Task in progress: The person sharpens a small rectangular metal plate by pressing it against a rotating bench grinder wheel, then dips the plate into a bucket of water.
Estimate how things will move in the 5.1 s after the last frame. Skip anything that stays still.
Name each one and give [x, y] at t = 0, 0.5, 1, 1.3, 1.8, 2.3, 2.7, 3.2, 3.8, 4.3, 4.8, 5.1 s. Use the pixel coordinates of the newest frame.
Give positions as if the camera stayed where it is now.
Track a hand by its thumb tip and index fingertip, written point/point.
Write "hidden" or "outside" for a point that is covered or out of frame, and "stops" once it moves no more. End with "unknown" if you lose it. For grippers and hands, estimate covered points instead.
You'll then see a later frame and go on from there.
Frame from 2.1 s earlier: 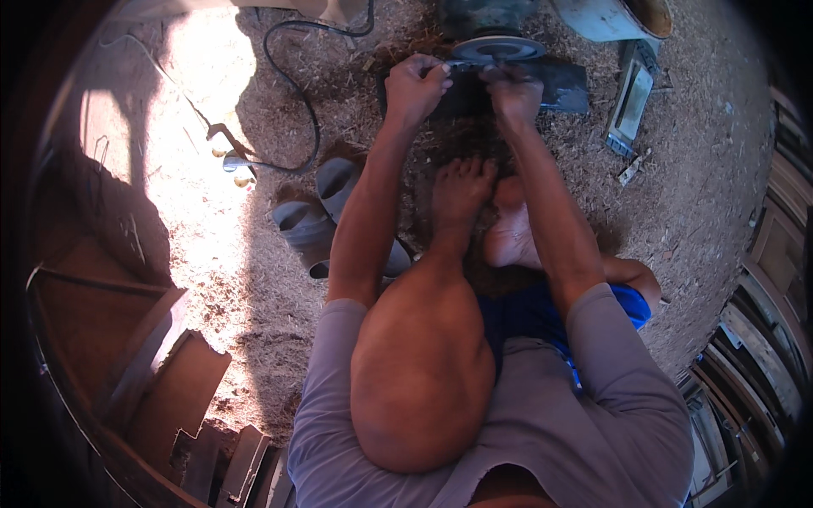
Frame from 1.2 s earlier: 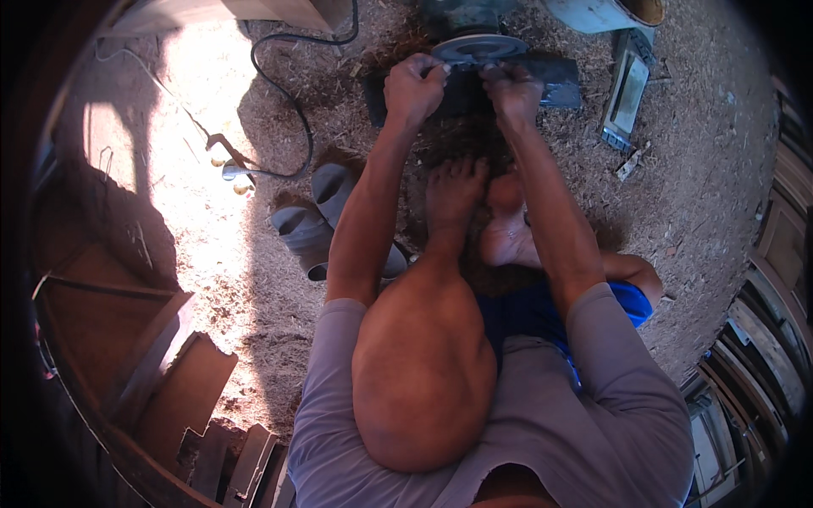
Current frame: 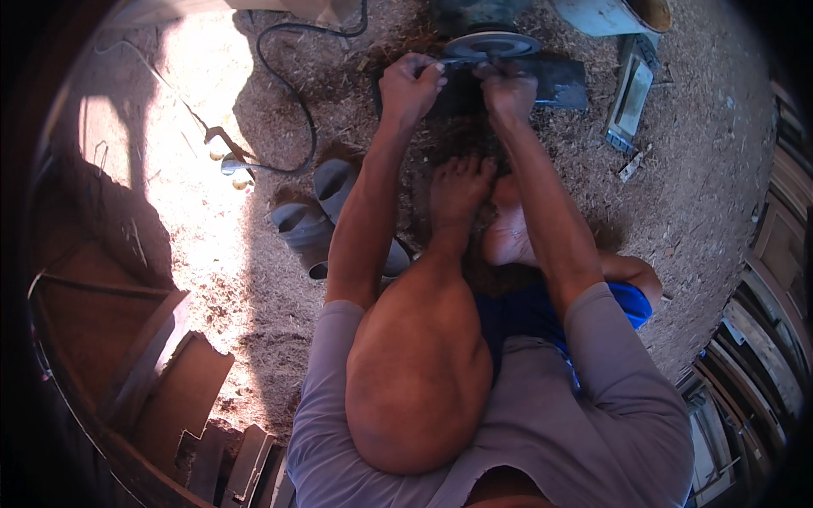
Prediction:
small rectangular metal blade: [461, 62] [472, 64] [465, 60] [458, 61] [455, 82] [530, 151] [574, 172] [587, 166] [582, 167] [574, 167] [567, 181] [557, 183]
left hand: [438, 66]/[435, 67] [446, 65]/[442, 65] [440, 66]/[437, 66] [437, 65]/[434, 66] [428, 83]/[425, 82] [516, 115]/[520, 102] [572, 143]/[576, 136] [575, 148]/[576, 143] [573, 152]/[571, 151] [562, 149]/[569, 141] [546, 170]/[577, 154] [553, 190]/[580, 181]
right hand: [481, 69]/[487, 68] [490, 67]/[495, 67] [482, 67]/[489, 69] [479, 68]/[485, 67] [475, 85]/[477, 81] [553, 213]/[559, 183] [583, 220]/[588, 199] [602, 210]/[603, 192] [600, 203]/[599, 184] [593, 196]/[589, 184] [570, 196]/[564, 186] [560, 196]/[556, 190]

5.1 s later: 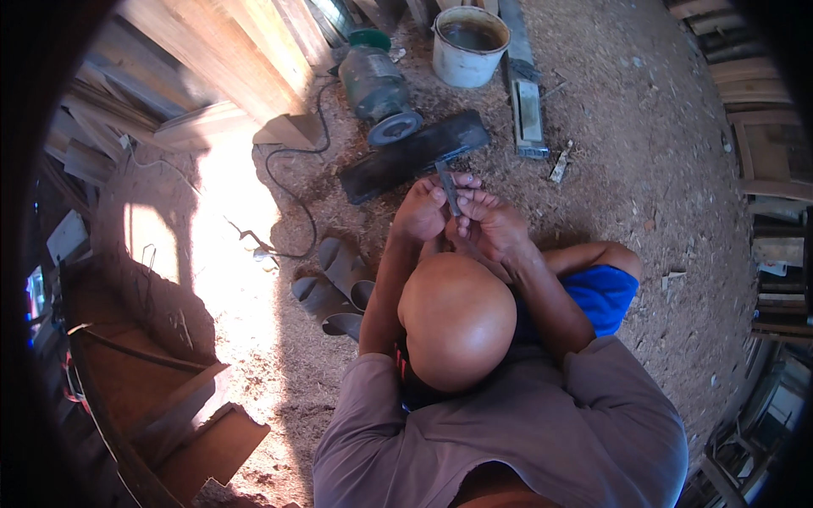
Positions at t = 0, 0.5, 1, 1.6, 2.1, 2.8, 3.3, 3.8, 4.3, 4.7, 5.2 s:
small rectangular metal blade: [448, 189] [437, 197] [437, 191] [439, 197] [437, 205] [449, 194] [444, 196] [449, 184] stops
left hand: [437, 190]/[466, 181] [430, 195]/[453, 189] [428, 190]/[449, 187] [422, 189]/[443, 187] [411, 188]/[435, 188] [432, 182]/[437, 179] [428, 181]/[432, 168] [438, 177]/[442, 178] stops

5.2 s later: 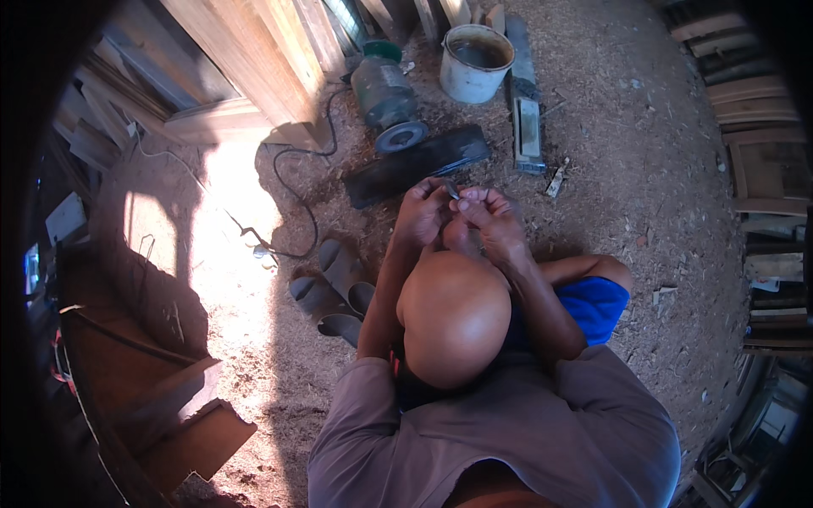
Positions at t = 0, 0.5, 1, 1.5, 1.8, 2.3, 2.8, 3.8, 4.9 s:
small rectangular metal blade: [452, 190] [451, 190] [446, 179] [412, 174] [408, 166] [407, 161] stops
left hand: [446, 187]/[447, 186] [444, 186]/[446, 186] [424, 187]/[423, 185] [402, 184]/[398, 184] [394, 175]/[391, 177] [391, 170]/[389, 172] [391, 168]/[391, 172] [393, 163]/[394, 166] [396, 163]/[396, 165]
right hand: [462, 203]/[464, 197] [462, 204]/[463, 198] [468, 180]/[466, 180] [429, 169]/[433, 169] [421, 163]/[426, 163] [419, 160]/[424, 162] [420, 159]/[423, 160] stops

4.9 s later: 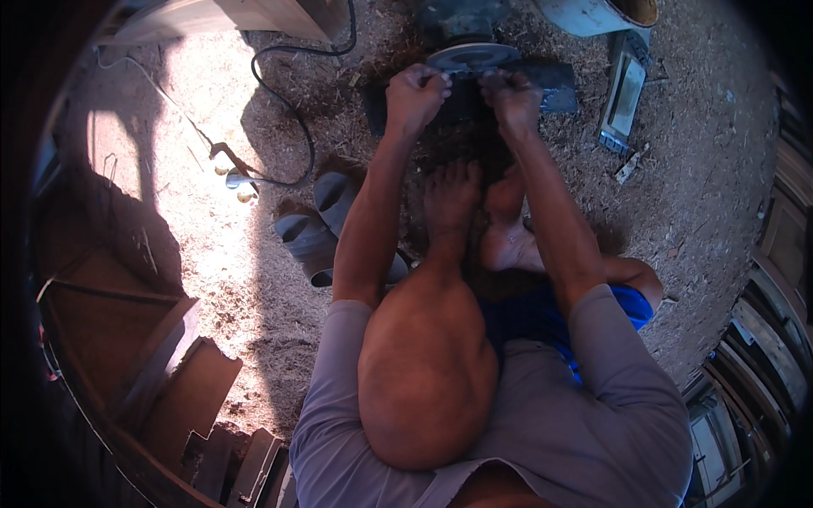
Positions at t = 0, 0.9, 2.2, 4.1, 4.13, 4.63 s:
small rectangular metal blade: [465, 75] [455, 75] [460, 74] [560, 169] [567, 173] [584, 178]
left hand: [444, 76]/[442, 77] [432, 76]/[432, 77] [438, 76]/[435, 77] [550, 140]/[555, 134] [554, 143]/[559, 136] [574, 157]/[576, 154]
right hand: [486, 74]/[488, 76] [473, 76]/[479, 79] [480, 75]/[484, 78] [583, 222]/[587, 204] [587, 224]/[591, 205] [605, 222]/[603, 204]

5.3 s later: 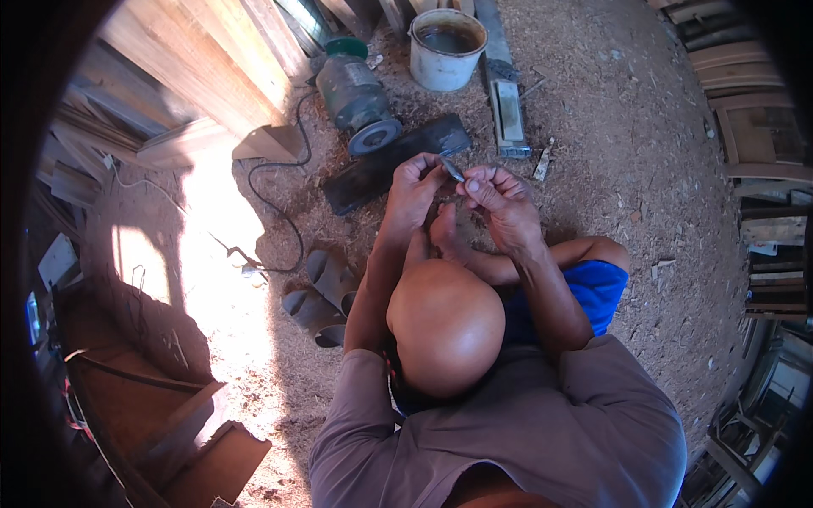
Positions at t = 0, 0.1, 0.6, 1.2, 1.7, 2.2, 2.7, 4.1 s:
small rectangular metal blade: [452, 170] [452, 172] [446, 184] [435, 190] [436, 193] [435, 198] [433, 203] [652, 171]
left hand: [445, 165]/[448, 166] [443, 166]/[446, 165] [418, 180]/[449, 160] [426, 192]/[449, 185] [418, 190]/[452, 183] [410, 187]/[444, 186] [404, 185]/[436, 184] [644, 155]/[650, 141]
right hand: [472, 182]/[469, 175] [472, 180]/[470, 176] [459, 194]/[454, 190] [449, 199]/[443, 194] [451, 201]/[445, 198] [451, 206]/[446, 204] [450, 208]/[444, 208] [667, 196]/[663, 185]

